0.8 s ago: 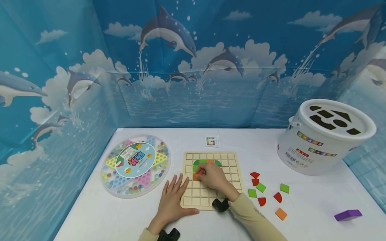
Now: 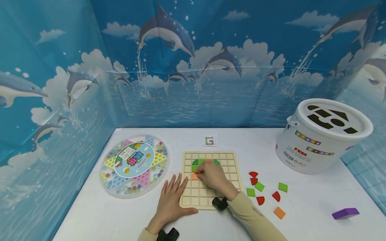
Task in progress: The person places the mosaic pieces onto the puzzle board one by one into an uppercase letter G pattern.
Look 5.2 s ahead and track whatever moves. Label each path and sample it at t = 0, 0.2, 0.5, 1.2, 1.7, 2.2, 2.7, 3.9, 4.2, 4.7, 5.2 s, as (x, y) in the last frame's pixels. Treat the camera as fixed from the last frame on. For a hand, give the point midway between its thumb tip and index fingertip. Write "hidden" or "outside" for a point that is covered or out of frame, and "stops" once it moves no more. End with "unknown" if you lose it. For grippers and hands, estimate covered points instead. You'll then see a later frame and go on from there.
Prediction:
green square tile: (259, 187) (259, 187) (259, 187) (259, 187) (259, 187) (259, 187) (260, 186) (262, 186) (262, 184) (230, 178) (201, 181)
right hand: (202, 175) (203, 175) (204, 176) (243, 174) (267, 181) (267, 185) (265, 187) (268, 186) (266, 184) (235, 178) (208, 181)

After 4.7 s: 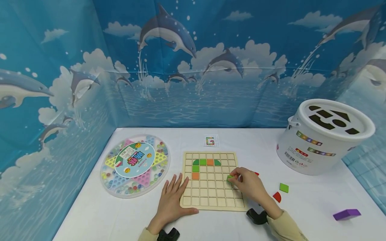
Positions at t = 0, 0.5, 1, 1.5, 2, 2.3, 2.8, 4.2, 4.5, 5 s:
green square tile: (230, 178) (201, 182) (195, 183) stops
red quarter-circle tile: (257, 173) (257, 173) (257, 173) (257, 173) (257, 173) (257, 173) hidden (251, 167) stops
right hand: (236, 179) (209, 181) (202, 181) (202, 182) (203, 184) (207, 185) (241, 176) (257, 171) stops

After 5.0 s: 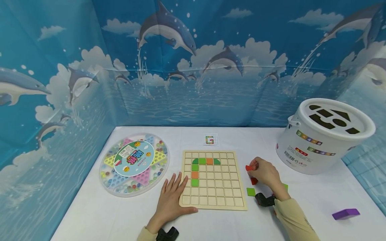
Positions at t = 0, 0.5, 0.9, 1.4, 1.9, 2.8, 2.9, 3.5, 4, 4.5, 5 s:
red quarter-circle tile: (249, 168) (238, 165) (206, 184) (193, 189) stops
right hand: (256, 170) (242, 167) (212, 185) (201, 190) (201, 190) (201, 193) (201, 193) (200, 191) (201, 192) (202, 192) (205, 193)

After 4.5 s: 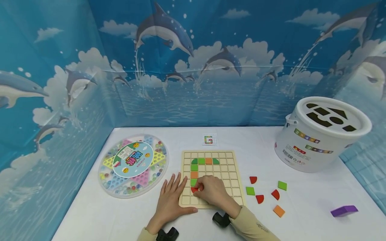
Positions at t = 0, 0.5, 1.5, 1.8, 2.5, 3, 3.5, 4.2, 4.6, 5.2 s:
green square tile: (250, 191) (250, 191) (250, 190) (250, 190) (242, 182) (210, 190) (202, 191) stops
right hand: (201, 192) (204, 193) (254, 191) (256, 192) (245, 184) (216, 190) (209, 189) (209, 190) (210, 192) (245, 185)

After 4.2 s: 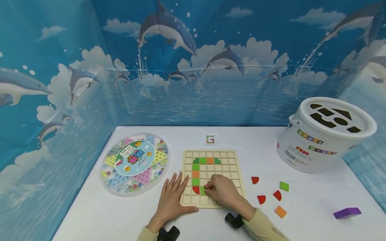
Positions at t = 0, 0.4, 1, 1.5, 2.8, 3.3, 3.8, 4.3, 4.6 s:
orange square tile: (280, 212) (280, 212) (281, 213) (281, 214) (279, 209) (249, 195) (224, 190) (215, 190) (213, 190)
right hand: (210, 190) (212, 192) (246, 185) (282, 204) (279, 210) (251, 197) (229, 193) (220, 190) (218, 189)

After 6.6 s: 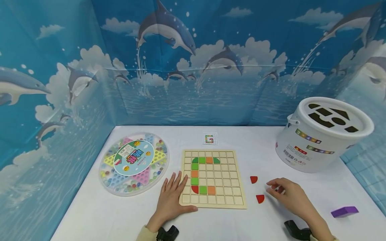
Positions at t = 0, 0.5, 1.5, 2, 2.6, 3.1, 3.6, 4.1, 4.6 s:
red quarter-circle tile: (260, 198) (260, 198) (260, 196) (234, 188) (220, 190) stops
right hand: (272, 189) (271, 197) (261, 198) (236, 191) (224, 189) (224, 190) (224, 191) (229, 189) (271, 180)

